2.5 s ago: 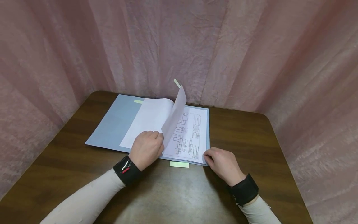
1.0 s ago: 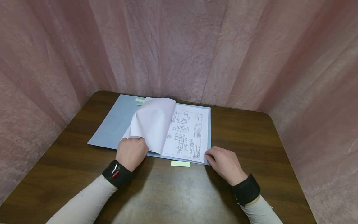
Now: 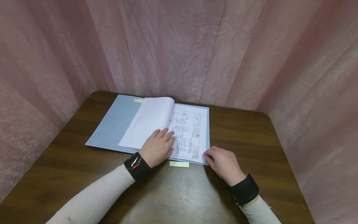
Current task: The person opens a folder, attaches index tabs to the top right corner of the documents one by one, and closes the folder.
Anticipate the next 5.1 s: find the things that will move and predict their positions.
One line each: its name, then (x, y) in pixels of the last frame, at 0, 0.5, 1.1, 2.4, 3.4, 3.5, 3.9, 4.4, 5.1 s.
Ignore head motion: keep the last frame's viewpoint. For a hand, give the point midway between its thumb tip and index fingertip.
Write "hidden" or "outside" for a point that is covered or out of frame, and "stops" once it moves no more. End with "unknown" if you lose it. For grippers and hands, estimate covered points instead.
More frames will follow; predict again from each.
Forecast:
left hand: (171, 144) (167, 141) (166, 140) (168, 141) (176, 159) (176, 161) (176, 164) stops

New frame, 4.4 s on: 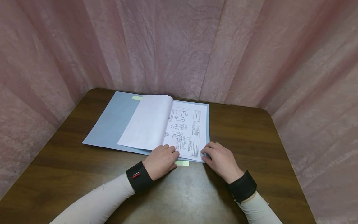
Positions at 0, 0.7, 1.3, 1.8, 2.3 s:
pad of green index tabs: (181, 163) (181, 163) (181, 164) (184, 156) (190, 140)
left hand: (175, 162) (176, 163) (176, 165) (178, 156) (184, 143)

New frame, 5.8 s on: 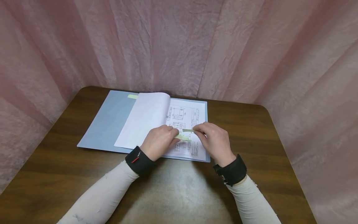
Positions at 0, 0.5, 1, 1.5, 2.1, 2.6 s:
pad of green index tabs: (181, 138) (180, 153) (181, 166) (179, 168) stops
left hand: (176, 139) (176, 154) (176, 166) (174, 168) (180, 154) (181, 150)

